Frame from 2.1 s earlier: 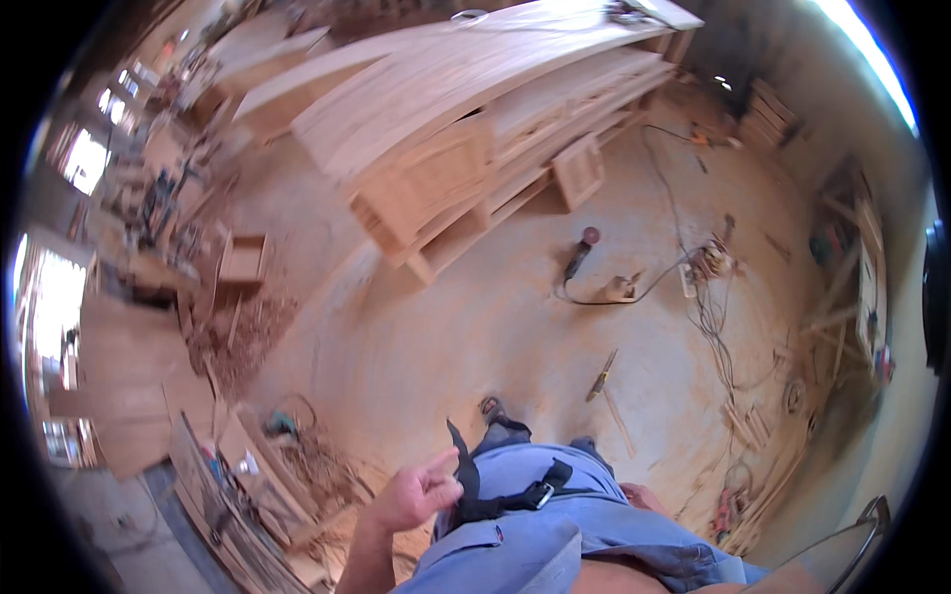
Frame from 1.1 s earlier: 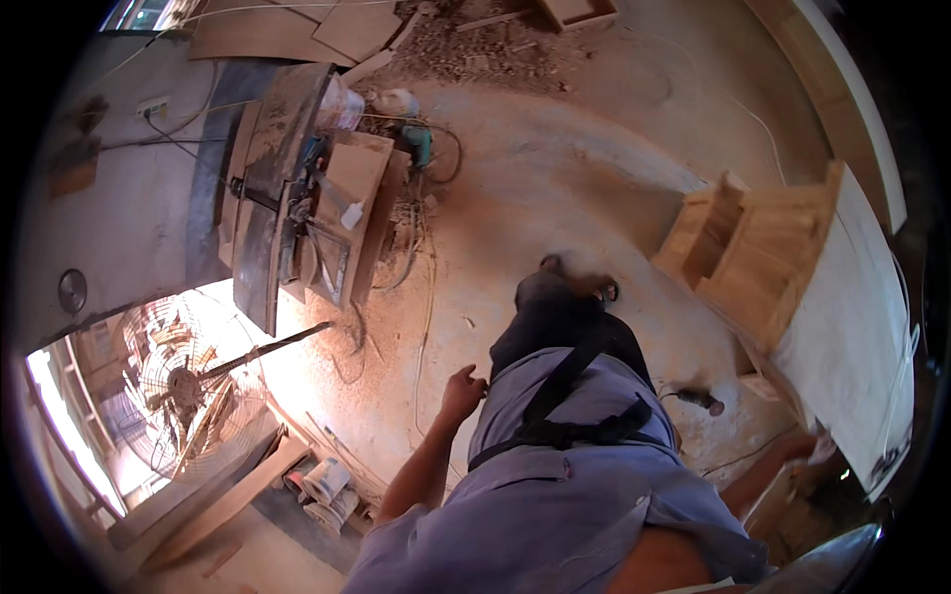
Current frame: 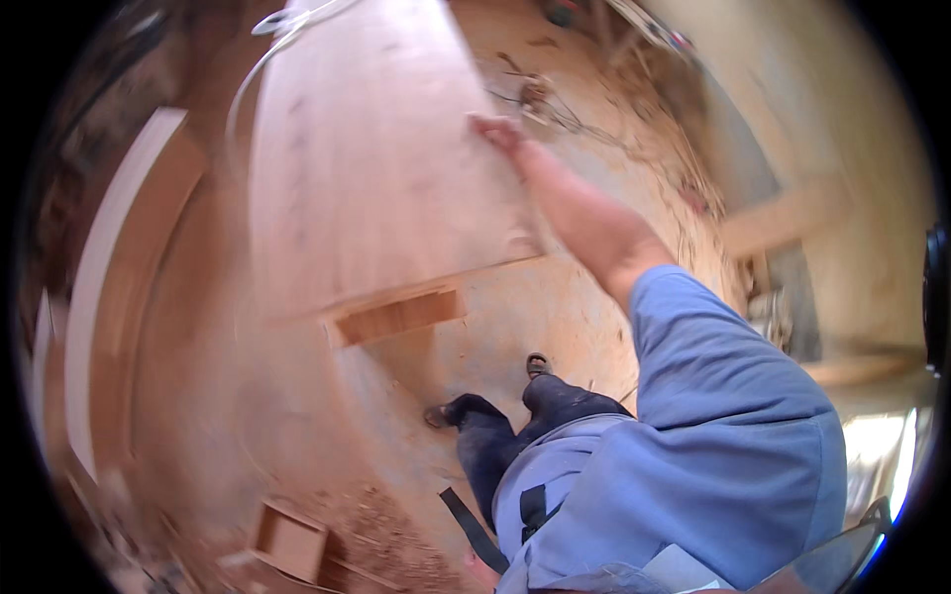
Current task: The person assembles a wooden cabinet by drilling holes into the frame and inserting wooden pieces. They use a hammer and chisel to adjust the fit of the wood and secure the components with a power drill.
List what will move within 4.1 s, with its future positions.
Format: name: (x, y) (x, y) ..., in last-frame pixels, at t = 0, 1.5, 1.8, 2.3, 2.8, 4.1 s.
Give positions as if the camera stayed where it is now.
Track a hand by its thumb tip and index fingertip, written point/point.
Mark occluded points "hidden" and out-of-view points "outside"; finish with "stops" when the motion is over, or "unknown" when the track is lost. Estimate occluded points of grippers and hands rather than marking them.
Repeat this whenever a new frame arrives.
left hand: (476, 544)/(474, 543) (531, 208)/(530, 180) (436, 116)/(422, 83) (426, 104)/(406, 70) (442, 90)/(425, 58) (456, 20)/(446, 27)
right hand: (492, 111)/(485, 122) (638, 386)/(632, 381) (627, 358)/(623, 361) (616, 270)/(615, 275) (612, 193)/(607, 198) (545, 33)/(545, 38)

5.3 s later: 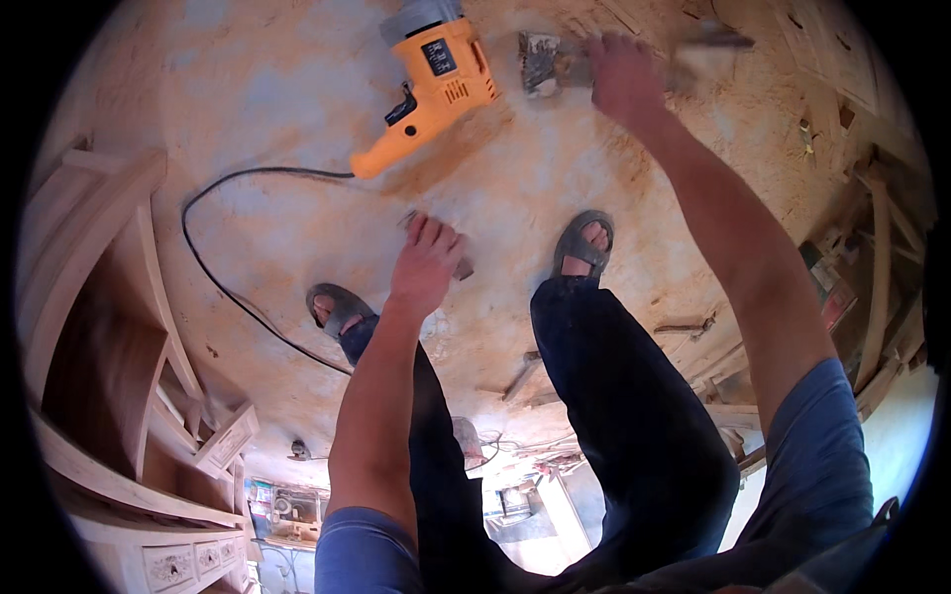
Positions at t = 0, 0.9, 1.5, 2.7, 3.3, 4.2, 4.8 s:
hatchet-style hammer with wooden handle: (582, 68) (702, 485) outside hidden hidden hidden hidden
right hand: (604, 81)/(585, 46) (689, 458)/(690, 465) outside unknown

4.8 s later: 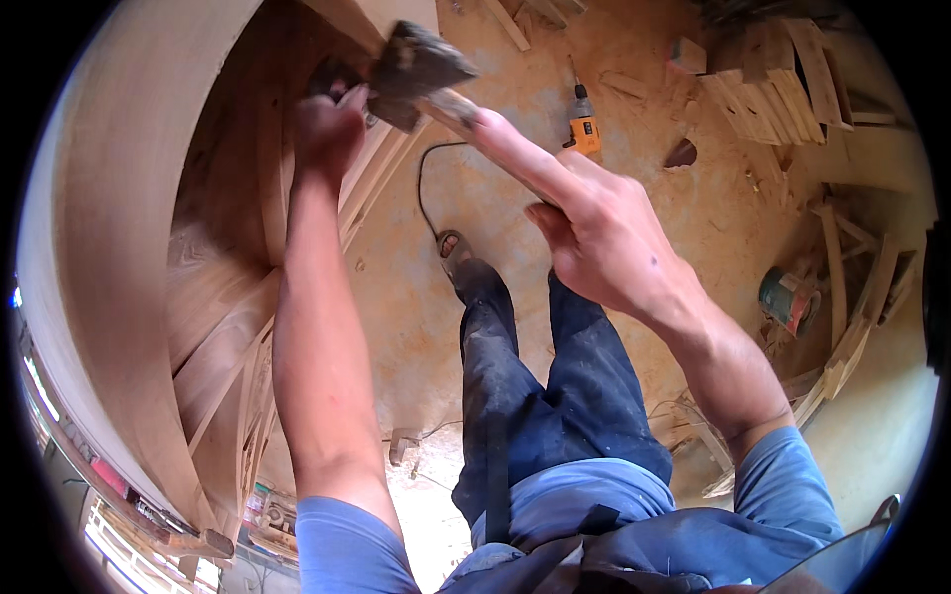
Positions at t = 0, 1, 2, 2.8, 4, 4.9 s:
hatchet-style hammer with wooden handle: (446, 104) (361, 105) (346, 99) (470, 146) (335, 111) (580, 297)
flat slotted metal chisel blade: (351, 89) (337, 118) (340, 111) (332, 104) (330, 120) (324, 112)
left hand: (355, 84)/(360, 76) (359, 110)/(364, 96) (363, 107)/(363, 97) (352, 95)/(356, 95) (362, 119)/(364, 108) (336, 104)/(337, 89)
right hand: (550, 212)/(484, 126) (506, 191)/(406, 131) (476, 178)/(372, 108) (551, 247)/(499, 163) (488, 191)/(372, 130) (594, 356)/(595, 293)

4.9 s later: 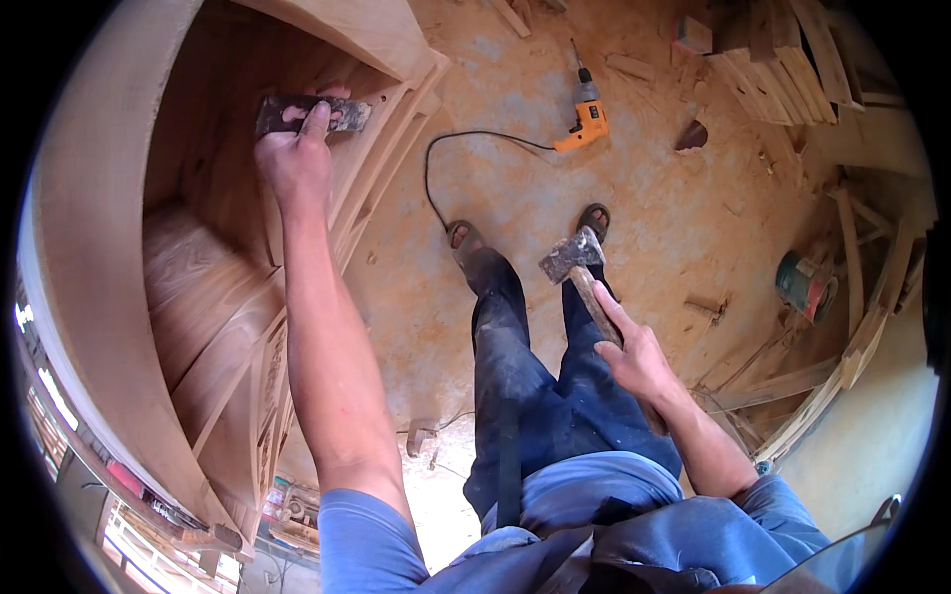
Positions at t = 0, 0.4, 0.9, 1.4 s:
hatchet-style hammer with wooden handle: (587, 287) (580, 272) (563, 259) (519, 165)
flat slotted metal chisel blade: (314, 114) (324, 109) (329, 97) (326, 101)
left hand: (324, 105)/(324, 90) (338, 98)/(343, 87) (344, 87)/(348, 86) (343, 89)/(349, 87)
right hand: (603, 348)/(602, 282) (599, 336)/(596, 266) (589, 327)/(579, 254) (578, 258)/(543, 169)

